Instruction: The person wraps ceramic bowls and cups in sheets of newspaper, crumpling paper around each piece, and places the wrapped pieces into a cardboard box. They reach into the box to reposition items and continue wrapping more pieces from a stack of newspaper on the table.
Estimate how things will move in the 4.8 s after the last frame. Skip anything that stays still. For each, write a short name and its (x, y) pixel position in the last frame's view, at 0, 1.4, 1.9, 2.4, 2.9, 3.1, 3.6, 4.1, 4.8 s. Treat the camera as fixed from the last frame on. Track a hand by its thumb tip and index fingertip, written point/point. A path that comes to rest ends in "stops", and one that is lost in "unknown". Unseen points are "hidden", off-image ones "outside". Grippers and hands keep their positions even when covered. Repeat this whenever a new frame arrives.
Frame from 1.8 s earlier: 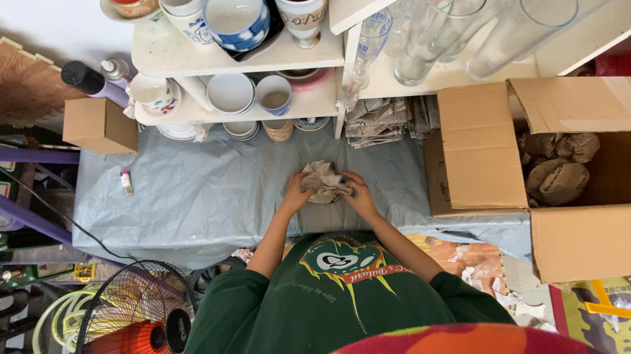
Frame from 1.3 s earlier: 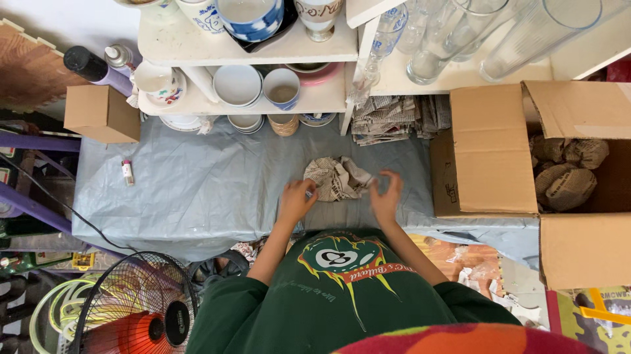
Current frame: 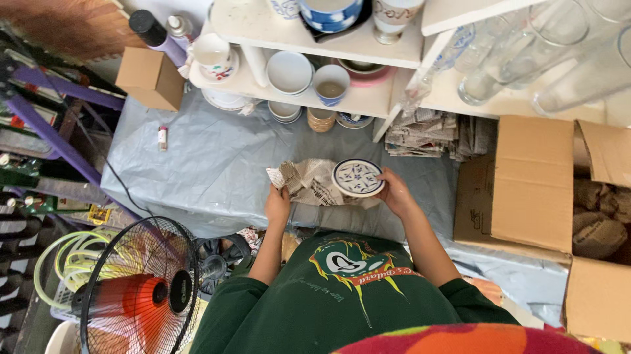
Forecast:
newspaper sheet: (315, 184) (265, 180) (261, 180) (272, 208) (282, 197) stops
blue patterned saucer: (358, 178) (287, 149) (261, 146) (261, 146) (261, 146) (261, 146) (261, 146) (264, 155) (253, 134)
stack of small white bowls: (285, 111) (285, 111) (285, 111) (281, 108) (277, 110) (272, 118) (270, 144) (270, 144) (259, 124)
left hand: (285, 185)/(278, 185) (232, 195)/(229, 187) (233, 197)/(227, 187) (229, 195)/(232, 197) (242, 185)/(241, 192) (243, 184)/(242, 190) (254, 181)/(245, 181) (253, 182)/(247, 184) (251, 185)/(246, 188)
right hand: (379, 175)/(379, 175) (302, 150)/(308, 141) (289, 128)/(288, 123) (281, 108)/(280, 109) (282, 113)/(280, 114) (279, 128)/(275, 129) (281, 150)/(276, 151) (279, 156)/(272, 161) (273, 136)/(267, 141)

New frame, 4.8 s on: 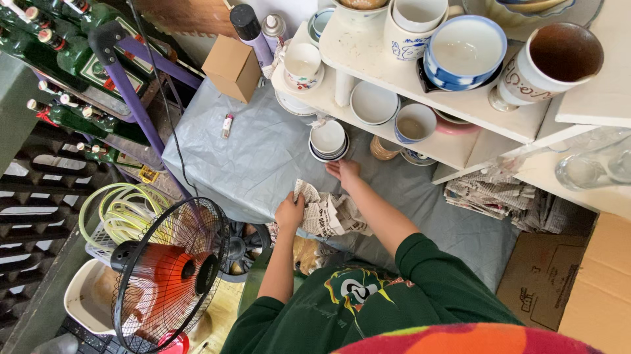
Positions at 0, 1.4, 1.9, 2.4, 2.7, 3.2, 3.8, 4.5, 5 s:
newspaper sheet: (327, 213) (328, 214) (329, 213) (329, 212) (332, 213) (332, 216) (331, 217) (388, 220) (397, 231)
stack of small white bowls: (327, 138) (341, 126) stops
left hand: (302, 194)/(295, 194) (299, 197)/(293, 200) (299, 196)/(292, 197) (299, 196)/(292, 195) (301, 195)/(293, 194) (303, 195)/(294, 194) (302, 196)/(294, 196) (348, 191)/(334, 177) (393, 235)/(385, 219)
right hand: (337, 153)/(330, 156) (335, 121)/(333, 112) (335, 119)/(331, 112) (349, 157)/(347, 152) (379, 172)/(389, 160) (391, 146)/(380, 144) (387, 147)/(384, 141) (427, 230)/(430, 225) (429, 242)/(430, 235)

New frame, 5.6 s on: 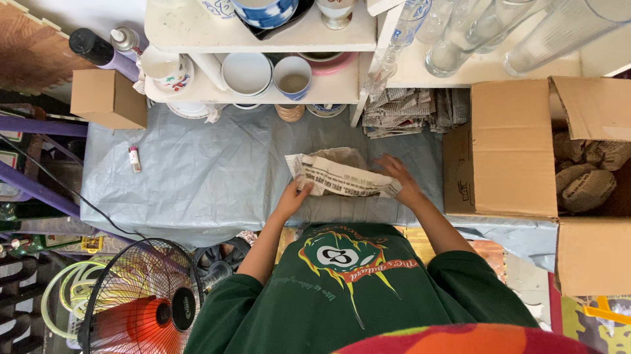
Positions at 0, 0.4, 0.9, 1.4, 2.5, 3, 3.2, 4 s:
newspaper sheet: (340, 174) (334, 174) (334, 166) (327, 163) (340, 169) (342, 165) (341, 164) (335, 164)
left hand: (312, 186)/(311, 178) (312, 190)/(306, 182) (299, 183)/(298, 187) (293, 176)/(287, 180) (319, 156)/(321, 155) (332, 172)/(320, 150) (330, 173)/(319, 148) (331, 176)/(324, 151)
right hand: (380, 177)/(375, 165) (374, 198)/(377, 169) (364, 170)/(363, 162) (362, 153)/(372, 143) (352, 174)/(348, 171) (358, 152)/(363, 149) (354, 145)/(358, 139) (333, 165)/(353, 136)

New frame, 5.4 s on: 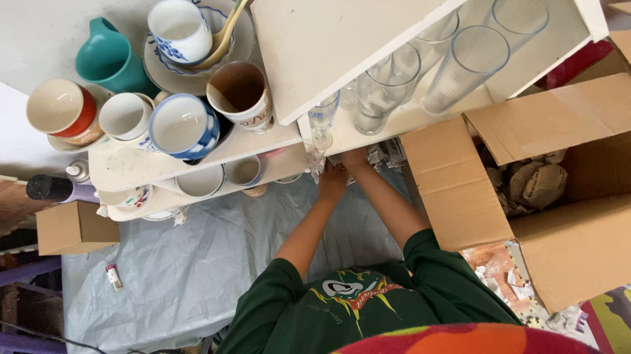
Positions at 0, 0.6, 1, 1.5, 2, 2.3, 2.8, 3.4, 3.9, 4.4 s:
newspaper sheet: hidden hidden hidden hidden hidden hidden hidden (547, 165) (629, 179) (401, 201)
left hand: (345, 173)/(344, 168) (345, 206)/(342, 182) (333, 194)/(329, 175) (506, 198)/(509, 189) (471, 187)/(466, 184) (464, 190)/(459, 187) (457, 200)/(454, 195) (544, 165)/(545, 151) (610, 209)/(600, 140) (393, 216)/(392, 192)
right hand: (332, 137)/(333, 122) (308, 133)/(309, 121) (340, 183)/(339, 165) (571, 279)/(561, 252) (592, 201)/(593, 216) (598, 201)/(599, 218) (598, 201)/(600, 217) (610, 194)/outside (575, 209)/(626, 176) (437, 243)/(443, 200)

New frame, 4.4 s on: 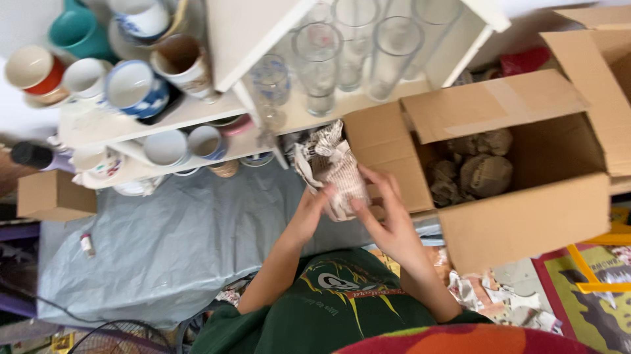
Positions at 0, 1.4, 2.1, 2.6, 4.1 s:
newspaper sheet: (333, 172) (301, 178) (275, 194) (276, 208) (283, 211)
left hand: (330, 189)/(335, 169) (268, 223)/(267, 223) (233, 201)/(237, 198) (269, 216)/(262, 201) (239, 201)/(240, 204)
right hand: (354, 205)/(362, 168) (310, 174)/(298, 167) (300, 179)/(289, 177) (293, 194)/(287, 191) (297, 202)/(293, 205)

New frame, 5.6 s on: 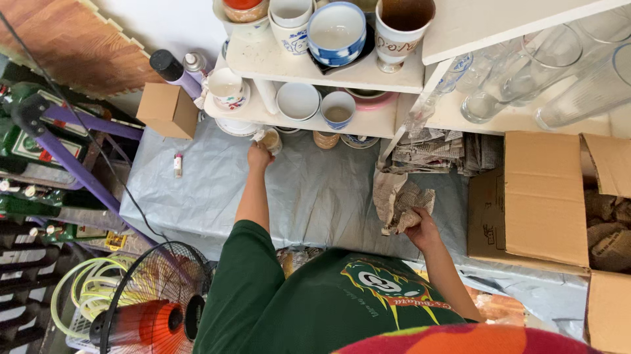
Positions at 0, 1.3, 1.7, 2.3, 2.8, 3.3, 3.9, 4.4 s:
newspaper sheet: (399, 202) (364, 192) (363, 194) (356, 192) (358, 187) (355, 187) (352, 198) (360, 196)
left hand: (262, 135)/(266, 140) (358, 216)/(353, 198) (354, 216)/(362, 199) (348, 210)/(340, 185) (341, 192)/(339, 182) (330, 200)/(323, 188) (332, 181)/(347, 188) (344, 193)/(336, 186)
right hand: (416, 205)/(407, 204) (405, 217)/(406, 211) (392, 239)/(382, 215) (375, 199)/(375, 191) (353, 216)/(348, 196) (345, 208)/(339, 195) (367, 201)/(367, 201) (377, 197)/(382, 185)

